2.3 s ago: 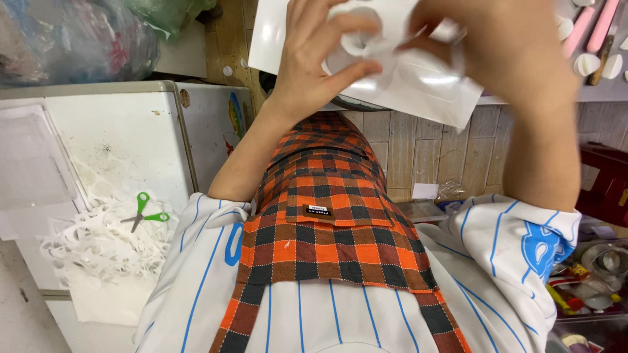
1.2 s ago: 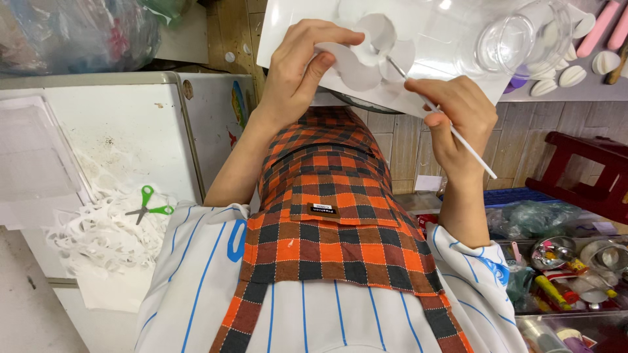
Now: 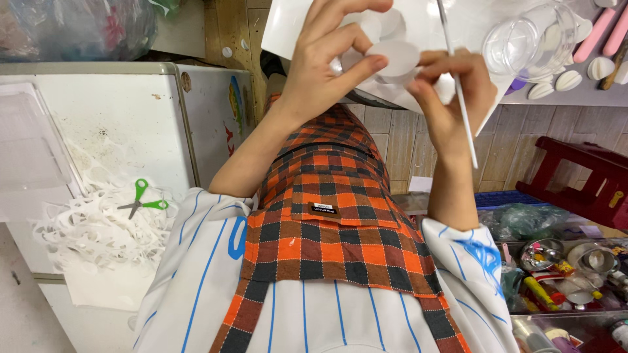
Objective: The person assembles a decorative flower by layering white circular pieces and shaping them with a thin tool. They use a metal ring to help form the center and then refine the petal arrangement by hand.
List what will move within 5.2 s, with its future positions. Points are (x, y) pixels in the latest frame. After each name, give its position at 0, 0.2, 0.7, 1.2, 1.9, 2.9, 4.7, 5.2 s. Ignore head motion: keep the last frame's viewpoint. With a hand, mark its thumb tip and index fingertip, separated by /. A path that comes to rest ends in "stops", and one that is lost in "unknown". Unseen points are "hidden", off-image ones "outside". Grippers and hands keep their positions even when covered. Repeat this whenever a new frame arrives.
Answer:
thin white brush: (457, 80) (467, 68) (442, 63) (434, 64) (441, 65) (435, 57) (532, 76) (590, 65)
white layered flower: (378, 37) (380, 50) (378, 42) (376, 42) (379, 41) (385, 31) (385, 44) (383, 44)
white round petal: (394, 59) (401, 42) (392, 42) (382, 38) (386, 37) hidden hidden hidden
left hand: (383, 61)/(362, 58) (384, 50)/(362, 47) (382, 54)/(353, 52) (381, 51)/(366, 34) (386, 66)/(377, 47) (378, 60)/(373, 48) (368, 57)/(363, 52) (384, 58)/(370, 46)
right hand: (417, 77)/(434, 71) (407, 54)/(446, 49) (399, 45)/(437, 42) (396, 46)/(428, 53) (401, 46)/(428, 57) (416, 47)/(426, 56) (493, 43)/(520, 31) unknown

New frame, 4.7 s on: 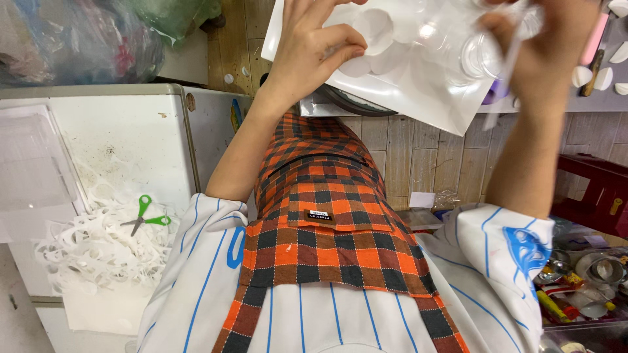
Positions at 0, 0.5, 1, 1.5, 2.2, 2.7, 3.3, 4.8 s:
thin white brush: (510, 61) (563, 49) (619, 36) (520, 87) (427, 94) (418, 100) (528, 66) hidden
white layered flower: (373, 39) (371, 39) (361, 26) (349, 26) (356, 34) (355, 36) (360, 37) (356, 42)
glossy white board: (404, 39) (404, 39) (394, 35) (386, 36) (395, 36) stops
left hand: (358, 52)/(353, 48) (372, 51)/(359, 41) (368, 43)/(358, 37) (357, 50)/(344, 42) (371, 57)/(361, 8) (367, 57)/(359, 9) (378, 64)/outside (367, 53)/(360, 2)

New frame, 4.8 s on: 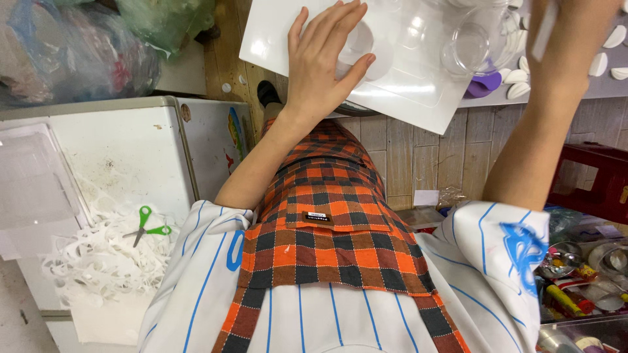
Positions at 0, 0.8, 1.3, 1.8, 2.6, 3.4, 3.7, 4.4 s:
thin white brush: hidden hidden (453, 50) (453, 34) (427, 30) (420, 58) (415, 58) (428, 57)
white layered flower: (359, 47) (366, 51) (374, 58) (371, 52) (372, 56) (376, 49) stops
white round petal: hidden hidden (391, 53) (385, 42) (373, 51) hidden hidden hidden
left hand: (370, 56)/(361, 7) (387, 75)/(369, 13) (380, 70)/(369, 44) (378, 63)/(359, 49) (372, 55)/(364, 28) (375, 58)/(367, 49) (375, 60)/(366, 57) (372, 75)/(362, 62)

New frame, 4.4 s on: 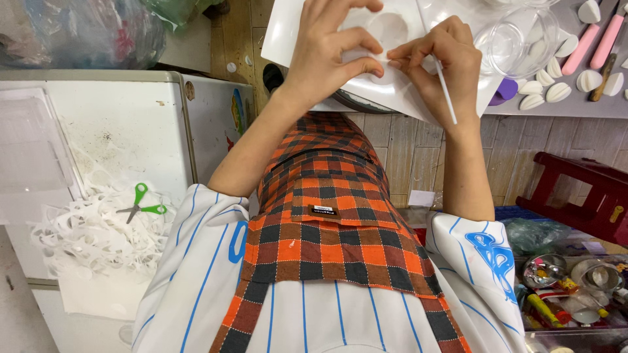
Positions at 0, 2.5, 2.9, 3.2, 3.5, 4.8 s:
thin white brush: (436, 57) hidden outside (527, 32) (433, 96) (370, 78)
white layered flower: (385, 41) (372, 43) (367, 41) (359, 38) (352, 21) (348, 29)
white round petal: hidden hidden outside outside (394, 41) hidden
left hand: (378, 71)/(369, 56) (357, 43)/(356, 39) (366, 72)/(368, 9) (364, 72)/(373, 2) (334, 57)/outside (333, 43)/(342, 22)

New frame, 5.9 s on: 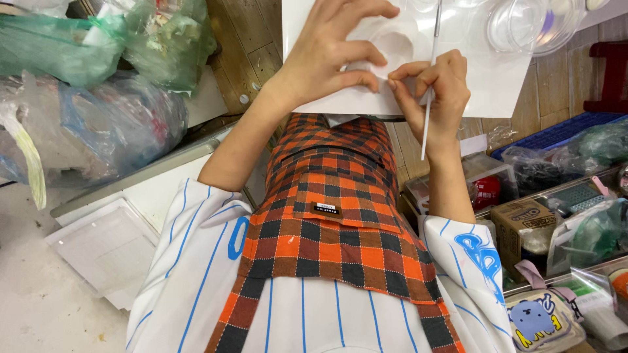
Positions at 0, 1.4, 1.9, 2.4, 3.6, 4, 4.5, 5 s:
thin white brush: (431, 78) (607, 64) (454, 153) (424, 160) hidden (443, 154) (414, 150) (491, 104)
white layered flower: (392, 53) (390, 66) (397, 71) (395, 71) (392, 72) (402, 68) (402, 68) (409, 65)
left hand: (371, 89)/(368, 64) (375, 95)/(369, 82) (390, 80)/(386, 66) (387, 65)/(384, 53) (381, 80)/(378, 63) (394, 64)/(390, 54) (397, 66)/(392, 54) (400, 93)/(404, 71)
right hand: (393, 79)/(418, 91) (581, 49)/(569, 56) (446, 143)/(434, 123) (411, 144)/(408, 129) (574, 39)/(563, 57) (433, 146)/(431, 126) (399, 142)/(402, 123) (477, 100)/(470, 82)

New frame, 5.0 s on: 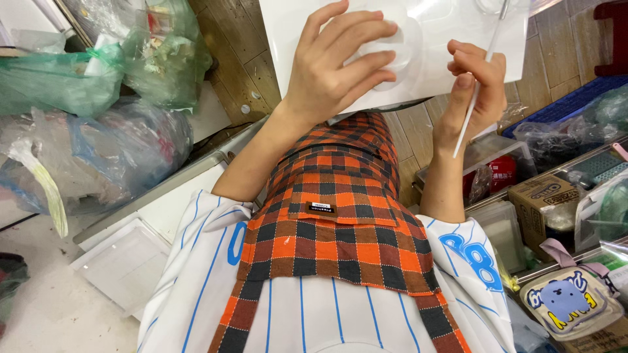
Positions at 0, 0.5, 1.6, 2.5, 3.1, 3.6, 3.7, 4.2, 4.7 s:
thin white brush: (481, 76) (422, 61) (427, 54) (434, 53) (449, 52) (508, 54) (507, 47) (496, 41) (504, 45)
white layered flower: (391, 49) (388, 36) (387, 42) (388, 44) (397, 54) (412, 52) (414, 58) (427, 49) hidden
left hand: (386, 78)/(387, 55) (375, 79)/(374, 55) (361, 57)/(358, 47) (366, 60)/(362, 53) (395, 76)/(409, 25) (431, 4)/outside (428, 8)/outside (444, 13)/outside (449, 30)/outside
right hand: (465, 75)/(457, 58) (387, 63)/(396, 56) (389, 65)/(415, 67) (395, 62)/(424, 64) (413, 55)/(433, 53) (484, 40)/(497, 34) (481, 40)/(494, 32) (463, 44)/(476, 39) (474, 41)/(486, 36)

